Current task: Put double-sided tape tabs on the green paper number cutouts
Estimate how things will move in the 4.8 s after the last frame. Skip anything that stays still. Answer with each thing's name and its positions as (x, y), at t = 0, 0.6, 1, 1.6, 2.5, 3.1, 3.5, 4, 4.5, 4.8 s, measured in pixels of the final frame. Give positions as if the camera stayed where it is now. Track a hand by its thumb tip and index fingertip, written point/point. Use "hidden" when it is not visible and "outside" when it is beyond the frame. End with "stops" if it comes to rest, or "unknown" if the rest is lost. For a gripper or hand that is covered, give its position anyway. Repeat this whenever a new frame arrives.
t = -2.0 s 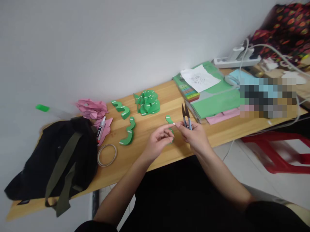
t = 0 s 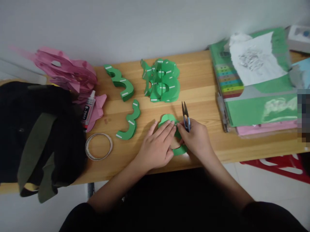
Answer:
blue-handled thread snips: (186, 118) (181, 118) (202, 112) (195, 131) (186, 121) (205, 175) (215, 180) (208, 171) (211, 200) (209, 208)
roll of double-sided tape: (99, 146) (99, 146) (99, 146) (99, 146) (99, 146) (159, 187) (166, 183) (160, 184) (142, 202) (145, 205)
green paper number cutout: (176, 133) (178, 133) (180, 136) (173, 140) (171, 129) stops
left hand: (169, 145)/(177, 128) (175, 146)/(177, 127) (176, 143)/(179, 127) (170, 146)/(173, 134) (134, 143)/(133, 133) (148, 222)/(146, 218) (166, 209)/(164, 192) (170, 197)/(173, 186) (153, 215)/(157, 224) outside
right hand: (178, 124)/(179, 128) (178, 123)/(181, 128) (188, 120)/(192, 118) (182, 138)/(181, 135) (178, 131)/(181, 135) (187, 185)/(177, 164) (183, 194)/(178, 178) (189, 183)/(180, 172) (223, 218)/(213, 206) (211, 224)/(216, 221)

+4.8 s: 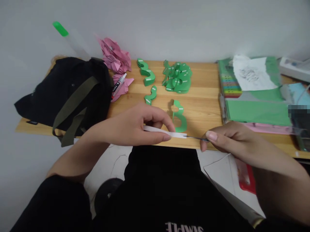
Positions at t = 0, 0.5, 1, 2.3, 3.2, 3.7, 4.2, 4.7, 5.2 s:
blue-handled thread snips: (203, 138) (200, 140) (198, 138) (202, 137) (194, 124) (193, 124) (191, 122) (192, 126) (208, 105)
roll of double-sided tape: (159, 131) (160, 132) (159, 131) (165, 131) (168, 118) (169, 119) (168, 118) (168, 118) (152, 112)
left hand: (170, 137)/(173, 138) (169, 137)/(173, 138) (167, 136)/(173, 137) (173, 136)/(180, 135) (175, 116)/(184, 108) (175, 116)/(182, 109) (175, 117)/(182, 109) (173, 115)/(179, 107) (153, 110)/(157, 101)
right hand: (204, 135)/(207, 157) (199, 137)/(205, 158) (199, 134)/(207, 157) (202, 134)/(212, 155) (200, 120)/(189, 141) (199, 118)/(189, 142) (198, 116)/(188, 142) (202, 119)/(185, 139) (207, 111)/(196, 125)

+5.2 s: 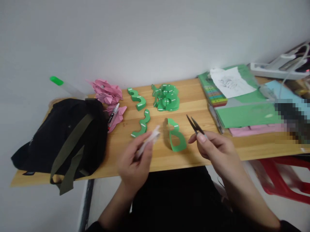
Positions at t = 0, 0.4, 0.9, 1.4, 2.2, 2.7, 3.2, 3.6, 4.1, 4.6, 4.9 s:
blue-handled thread snips: (197, 128) (190, 140) (187, 153) (186, 152) (172, 161) (173, 167) (177, 158) (173, 160) (167, 138) (177, 139) (175, 143)
roll of double-sided tape: (148, 142) (118, 144) (118, 146) (119, 143) (154, 154) (157, 151) (116, 147) (119, 144) (159, 157) (167, 160) (116, 150)
small white tape tab: hidden (178, 128) (174, 141) (173, 141) hidden hidden (164, 147) (161, 150) (163, 139) (166, 126) (162, 136)
left hand: (147, 142)/(149, 133) (125, 144)/(117, 135) (133, 144)/(131, 144) (126, 144)/(120, 130) (156, 154)/(141, 134) (160, 166)/(146, 142) (132, 147)/(131, 141) (125, 152)/(125, 152) (147, 168)/(149, 170) (156, 171)/(158, 173) (124, 155)/(126, 154)
right hand: (197, 135)/(192, 146) (185, 145)/(187, 147) (184, 157)/(185, 153) (184, 157)/(185, 155) (157, 174)/(163, 173) (161, 173)/(165, 175) (177, 158)/(175, 154) (176, 159)/(173, 158) (162, 147)/(159, 146) (170, 151)/(170, 149) (176, 145)/(168, 150)

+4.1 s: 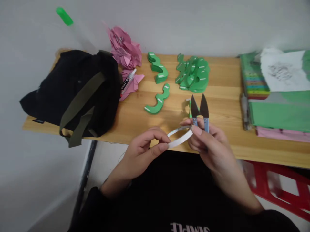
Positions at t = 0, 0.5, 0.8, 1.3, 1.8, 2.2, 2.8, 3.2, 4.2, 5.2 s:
blue-handled thread snips: (200, 116) (213, 120) (201, 126) (190, 141) (225, 133) (229, 134) (219, 123) (220, 123) (219, 124) (221, 109)
roll of double-sided tape: (179, 136) (188, 140) (126, 119) (128, 112) stops
green paper number cutout: (190, 111) (190, 111) (190, 111) (190, 111) (190, 111) (190, 111) (195, 118) stops
small white tape tab: (189, 118) (203, 101) (193, 112) (178, 128) (197, 136) (210, 136) (202, 126) (201, 125) (201, 124) hidden
left hand: (167, 143)/(169, 146) (177, 148)/(179, 151) (137, 125)/(138, 125) (179, 125)/(178, 129) (192, 139)/(197, 136) (199, 135)/(208, 132) (198, 147)/(198, 128) (197, 145)/(197, 128) (201, 144)/(198, 127) (187, 123)/(190, 118)
right hand: (192, 124)/(184, 123) (202, 132)/(196, 130) (204, 127)/(187, 132) (193, 146)/(189, 135) (209, 140)/(205, 137) (214, 136)/(212, 140) (209, 125)/(203, 128) (210, 126)/(203, 128) (211, 125)/(203, 125) (215, 114)/(213, 118)

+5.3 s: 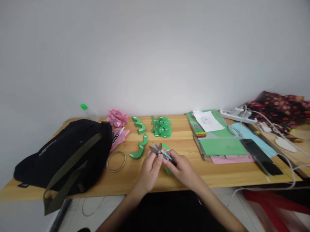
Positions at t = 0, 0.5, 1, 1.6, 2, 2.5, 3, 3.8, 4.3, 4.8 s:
blue-handled thread snips: (162, 153) (180, 126) (183, 131) stops
green paper number cutout: (167, 158) (167, 158) (167, 158) (170, 153) (180, 146) stops
stack of green paper number cutouts: (141, 146) (144, 141) (143, 151) (153, 155) (159, 157) (160, 161) (162, 163) stops
left hand: (159, 155)/(163, 151) (150, 144)/(148, 141) (141, 159)/(140, 157) (153, 166)/(149, 162) (164, 170)/(160, 166) (157, 164)/(156, 155) (155, 166)/(157, 154) (156, 162)/(156, 152) stops
right hand: (165, 158)/(165, 158) (180, 133)/(179, 134) (185, 138)/(188, 136) (172, 158)/(176, 163) (181, 151)/(187, 159) (165, 149)/(162, 148) (159, 149)/(155, 148) (157, 149)/(156, 148) (157, 148)/(155, 147) (157, 148)/(157, 149)

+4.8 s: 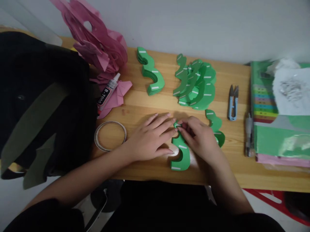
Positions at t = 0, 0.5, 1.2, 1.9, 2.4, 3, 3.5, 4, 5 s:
stack of green paper number cutouts: (180, 144) (179, 143) (176, 144) (168, 146) (175, 142) (174, 149) (176, 147) (176, 147) (178, 148)
left hand: (174, 152)/(177, 132) (173, 151)/(176, 132) (177, 148)/(177, 127) (167, 148)/(163, 140) (171, 167)/(170, 160) (176, 158)/(179, 135) (172, 144)/(180, 136) stops
right hand: (180, 127)/(178, 128) (179, 127)/(178, 128) (181, 129)/(180, 132) outside/(298, 103) unknown

